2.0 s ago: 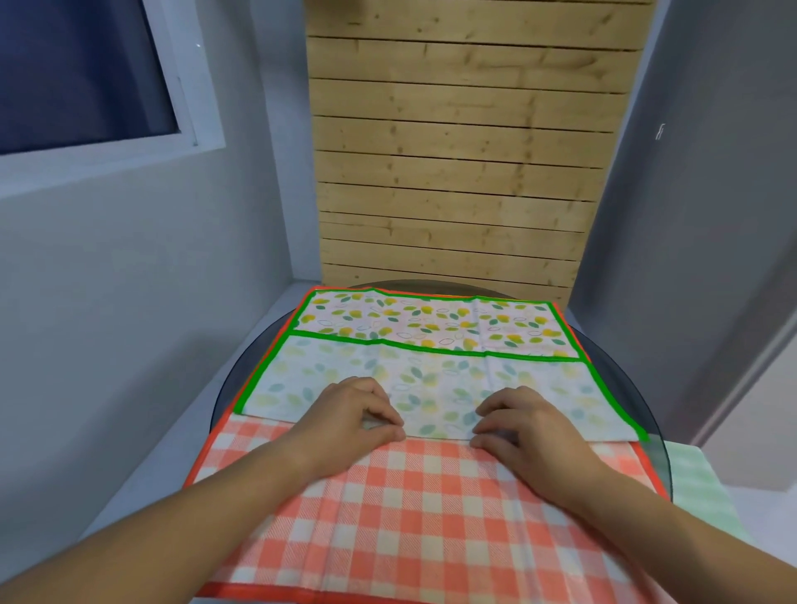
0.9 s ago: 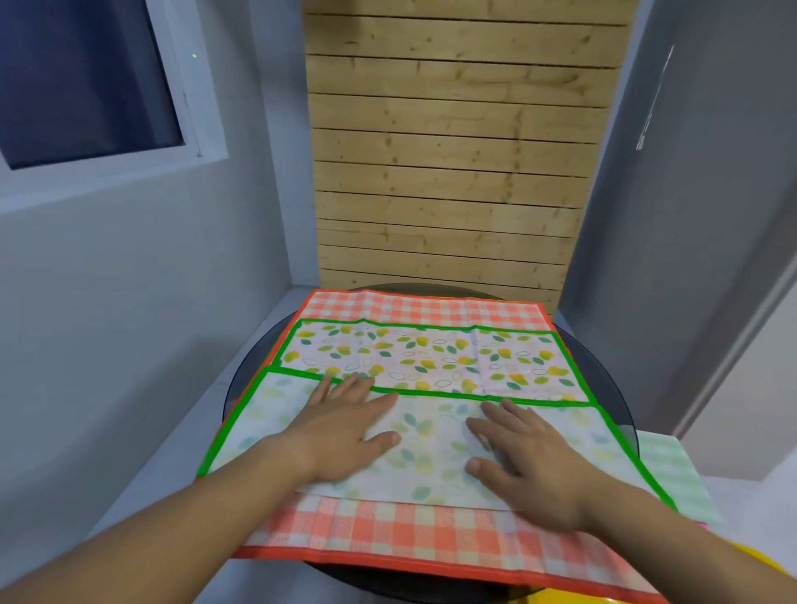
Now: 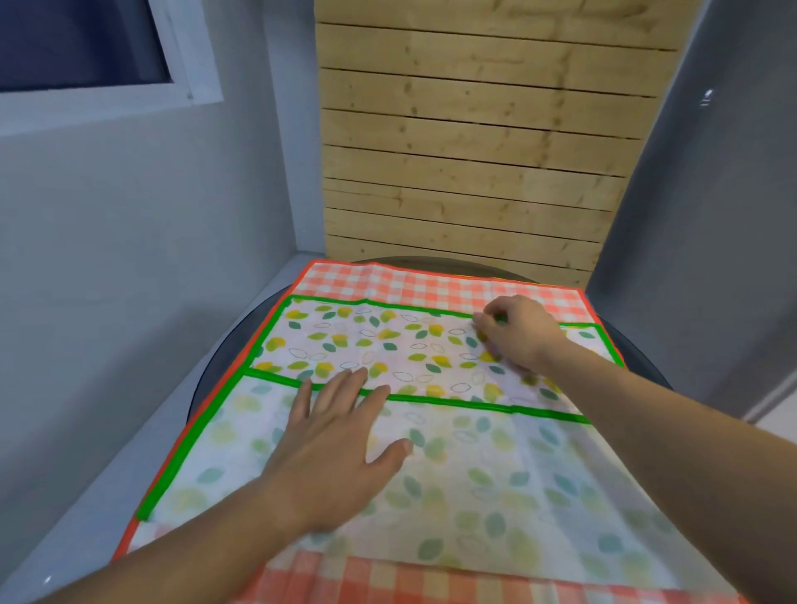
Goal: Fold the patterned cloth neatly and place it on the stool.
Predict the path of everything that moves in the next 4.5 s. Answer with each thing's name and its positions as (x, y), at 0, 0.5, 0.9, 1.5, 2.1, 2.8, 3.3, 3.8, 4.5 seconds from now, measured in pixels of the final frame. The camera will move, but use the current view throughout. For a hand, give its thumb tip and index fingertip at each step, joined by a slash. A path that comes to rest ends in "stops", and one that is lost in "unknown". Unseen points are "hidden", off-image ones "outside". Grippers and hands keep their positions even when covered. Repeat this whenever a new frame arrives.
lemon-patterned cloth with green trim: (430, 411) (437, 406) (452, 408) (447, 449) (457, 456) (447, 460) stops
left hand: (405, 435)/(387, 373) (406, 432)/(385, 365) (442, 417)/(426, 329) (440, 582)/(451, 471) (436, 590)/(439, 471) (427, 452)/(419, 390) (335, 417)/(298, 366) (433, 447)/(440, 390) (459, 468)/(446, 399)
right hand: (471, 311)/(482, 317) (490, 291)/(489, 303) (534, 335)/(534, 347) (524, 595)/(525, 594) (515, 565)/(515, 565) (463, 467)/(449, 402) (456, 458)/(448, 403) (457, 455)/(451, 400) (580, 457)/(581, 401)

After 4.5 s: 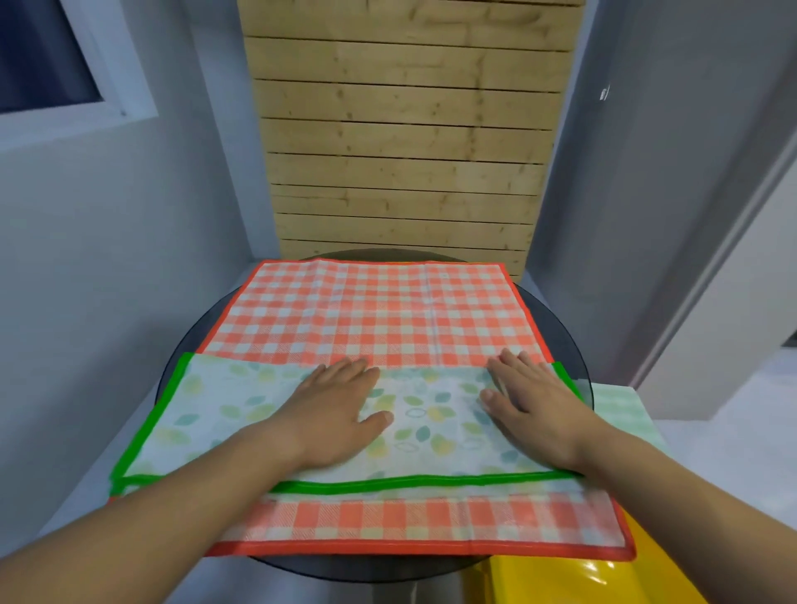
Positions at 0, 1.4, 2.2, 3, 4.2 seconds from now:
lemon-patterned cloth with green trim: (405, 423) (392, 372) (391, 362) (389, 365) (405, 342)
left hand: (391, 410)/(382, 360) (367, 384)/(359, 344) (374, 523)/(390, 450) (373, 603)/(394, 487) (354, 327)/(360, 322)
right hand: (484, 387)/(489, 348) (411, 439)/(401, 429) (414, 522)/(429, 510) (412, 603)/(424, 535) (432, 313)/(437, 295)

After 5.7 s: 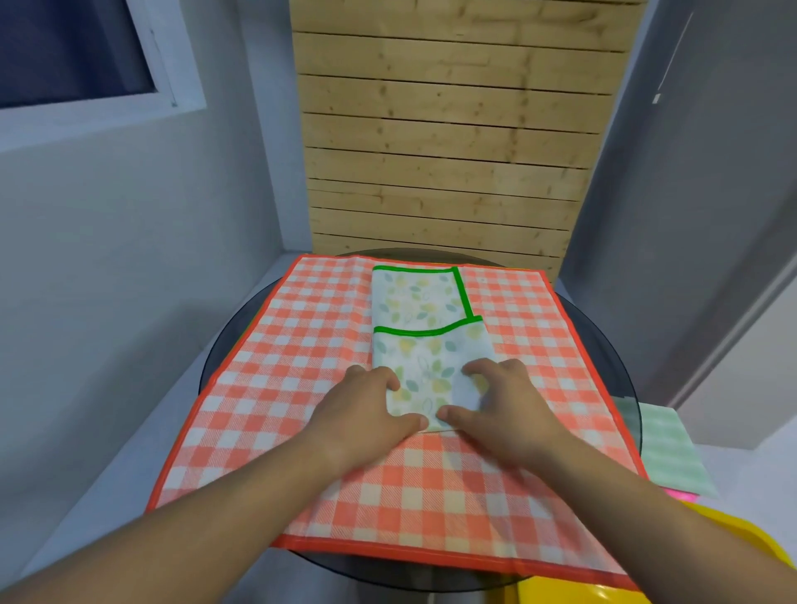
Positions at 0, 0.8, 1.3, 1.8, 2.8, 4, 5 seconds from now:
lemon-patterned cloth with green trim: (427, 346) (428, 346) (430, 346) (430, 345) (433, 356) (431, 367) (433, 374)
left hand: (428, 414)/(399, 375) (410, 418)/(394, 374) (415, 433)/(411, 370) (418, 431)/(413, 381) (385, 381)/(392, 357) (420, 395)/(391, 354) (394, 409)/(382, 359)
right hand: (437, 407)/(463, 364) (482, 418)/(488, 379) (467, 423)/(471, 391) (468, 420)/(468, 406) (483, 286)/(479, 307) (455, 401)/(472, 370) (482, 420)/(471, 384)

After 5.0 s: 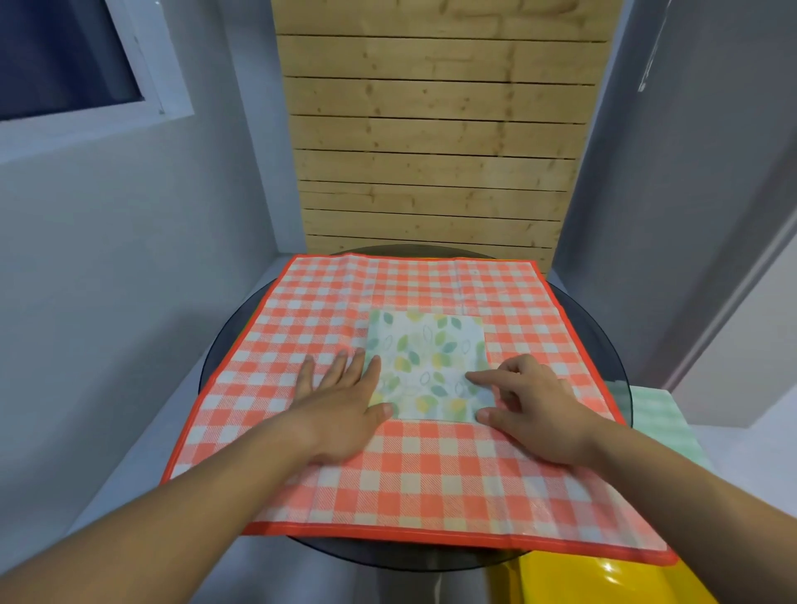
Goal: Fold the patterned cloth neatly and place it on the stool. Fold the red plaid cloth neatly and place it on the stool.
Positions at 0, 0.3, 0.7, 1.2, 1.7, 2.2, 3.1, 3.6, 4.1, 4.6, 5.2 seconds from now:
lemon-patterned cloth with green trim: (427, 365) (427, 363) (443, 377) (449, 386) (522, 369) outside (647, 409) (643, 416) (664, 417) stops
left hand: (390, 400)/(377, 352) (391, 357)/(379, 332) (399, 368)/(386, 362) (405, 356)/(377, 333) (479, 359)/(453, 365) (780, 430)/(761, 396) (632, 420)/(603, 397) (634, 426)/(589, 397) (706, 441)/(669, 411) (720, 394)/(706, 360) (401, 553)/(402, 488)
right hand: (476, 407)/(465, 372) (476, 370)/(476, 354) (485, 371)/(496, 356) (492, 377)/(492, 356) (585, 373)/(574, 320) outside (690, 410)/(681, 399) (678, 419)/(680, 410) (760, 430)/(753, 422) (780, 405)/(748, 404) (438, 555)/(439, 505)

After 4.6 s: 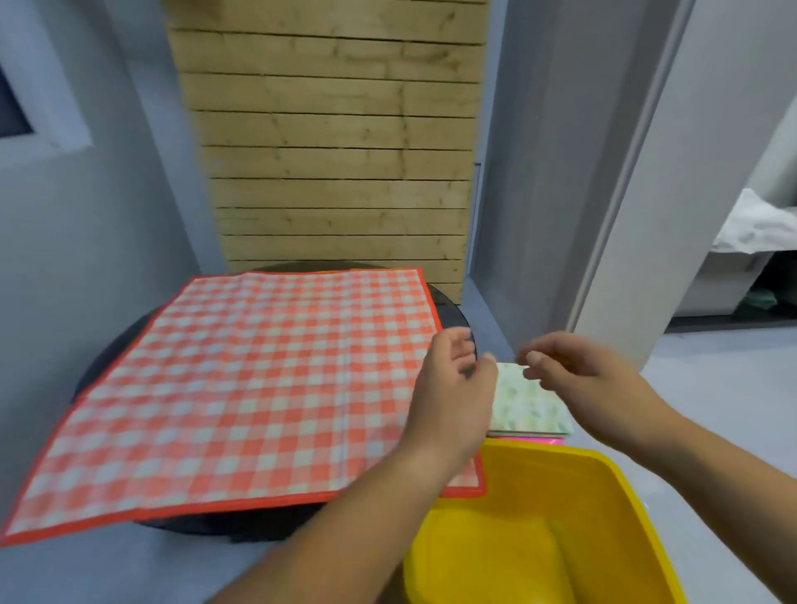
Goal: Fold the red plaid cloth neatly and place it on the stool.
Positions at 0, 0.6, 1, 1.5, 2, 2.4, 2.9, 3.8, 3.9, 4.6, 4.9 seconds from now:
red plaid cloth: (280, 367) (280, 367) (320, 357) (315, 357) (308, 341) (314, 332) (321, 333) (312, 332) (309, 331) (301, 325) (301, 325)
left hand: (487, 347)/(479, 323) (239, 515)/(255, 464) (239, 510)/(254, 468) (229, 483)/(239, 453) (211, 385)/(213, 398) (241, 278)/(229, 286) (269, 301)/(260, 314) (277, 311)/(271, 318) (277, 306)/(275, 308) (204, 360)/(196, 337) (258, 342)/(269, 327)
right hand: (528, 351)/(513, 354) (270, 511)/(281, 471) (267, 510)/(279, 480) (284, 469)/(285, 472) (281, 369)/(291, 372) (297, 264)/(310, 275) (318, 293)/(331, 300) (269, 363)/(291, 335) stops

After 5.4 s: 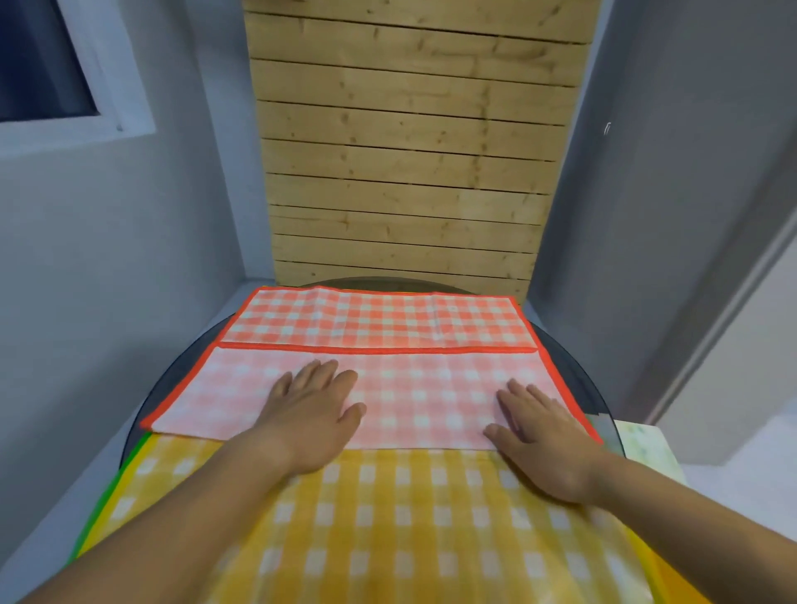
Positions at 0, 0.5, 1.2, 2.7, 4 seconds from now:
red plaid cloth: (384, 364) (384, 364) (382, 364) (392, 396) (381, 425)
left hand: (362, 399)/(357, 370) (391, 369)/(393, 342) (394, 367)/(396, 333) (365, 448)/(374, 397) (386, 433)/(371, 435)
right hand: (486, 421)/(496, 386) (444, 309)/(443, 307) (424, 287)/(426, 284) (449, 453)/(447, 454) (480, 415)/(476, 419)

